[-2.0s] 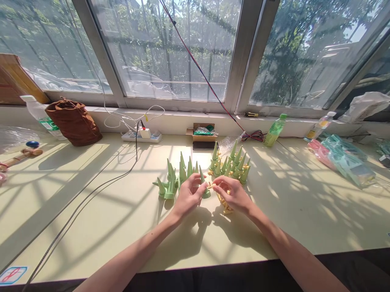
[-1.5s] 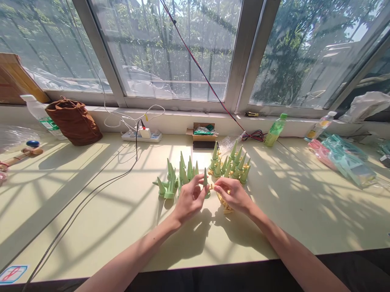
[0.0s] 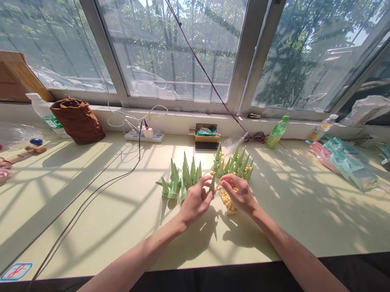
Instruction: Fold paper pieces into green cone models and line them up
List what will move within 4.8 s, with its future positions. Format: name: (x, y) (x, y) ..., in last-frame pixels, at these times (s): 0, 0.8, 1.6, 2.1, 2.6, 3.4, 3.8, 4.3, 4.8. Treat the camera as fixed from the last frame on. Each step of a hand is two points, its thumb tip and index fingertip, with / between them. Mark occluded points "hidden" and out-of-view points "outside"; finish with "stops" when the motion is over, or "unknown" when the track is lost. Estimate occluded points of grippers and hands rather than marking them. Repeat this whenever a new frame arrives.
green cone: (212, 186) (219, 183) (230, 154) (231, 157) (231, 158) hidden hidden hidden hidden
green cone: (199, 173) (199, 173) (199, 173) (199, 173) (199, 173) (199, 173) (204, 175) (219, 180) (216, 186)
left hand: (214, 192)/(213, 181) (217, 196)/(219, 194) (221, 208)/(220, 216) (221, 209)/(219, 216) (222, 210)/(220, 217) (219, 210)/(217, 216) (218, 208)/(216, 215) (214, 194)/(217, 192) (218, 194)/(221, 183)
right hand: (222, 184)/(220, 184) (227, 177)/(227, 180) (230, 144)/(230, 144) (232, 148)/(232, 147) (235, 148)/(232, 149) (203, 168)/(201, 164) (205, 169)/(207, 173) (220, 179)/(222, 184) (220, 180)/(224, 185)

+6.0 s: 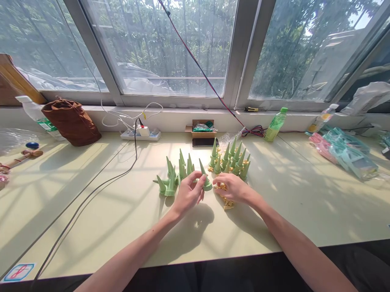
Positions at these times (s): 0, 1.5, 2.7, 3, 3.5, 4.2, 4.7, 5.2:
right hand: (217, 189)/(214, 187) (214, 180)/(211, 179) stops

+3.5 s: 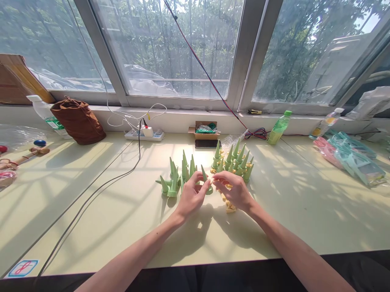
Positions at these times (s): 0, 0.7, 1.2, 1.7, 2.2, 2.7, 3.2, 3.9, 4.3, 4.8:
right hand: (216, 182)/(212, 180) (216, 183)/(213, 180) (217, 183)/(213, 180) (216, 183)/(212, 180) (216, 181)/(212, 182) (215, 182)/(213, 183) (216, 181)/(222, 192) (215, 186)/(211, 183) (214, 185)/(215, 188) (214, 184)/(215, 188)

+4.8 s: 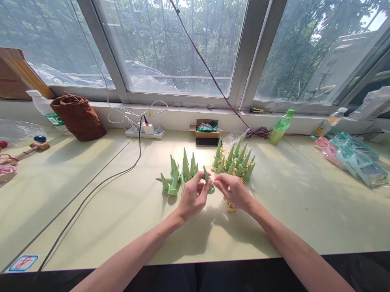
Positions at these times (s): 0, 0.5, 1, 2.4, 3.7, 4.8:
right hand: (215, 182)/(216, 187) (217, 181)/(223, 190) (216, 180)/(217, 185) (219, 179)/(227, 191) (216, 183)/(218, 188) (218, 180)/(227, 189)

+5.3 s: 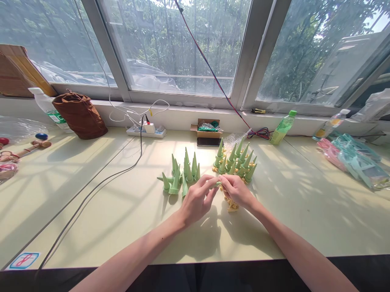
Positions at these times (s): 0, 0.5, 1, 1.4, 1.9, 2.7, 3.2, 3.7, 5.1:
left hand: (215, 188)/(222, 181) (211, 178)/(211, 172) (215, 184)/(213, 174) (214, 184)/(212, 174) (207, 173)/(209, 176) (217, 187)/(212, 169) (206, 173)/(208, 176) (214, 179)/(212, 173) (213, 176)/(213, 175)

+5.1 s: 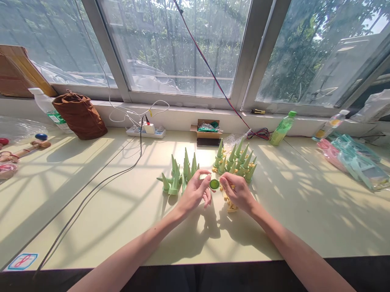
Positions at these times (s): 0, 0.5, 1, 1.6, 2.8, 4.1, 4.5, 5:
left hand: (212, 176)/(213, 176) (217, 190)/(215, 173) (210, 178)/(210, 176) (216, 184)/(210, 176) (213, 179)/(210, 174) (216, 182)/(213, 176) (216, 188)/(213, 175) (209, 175)/(212, 176)

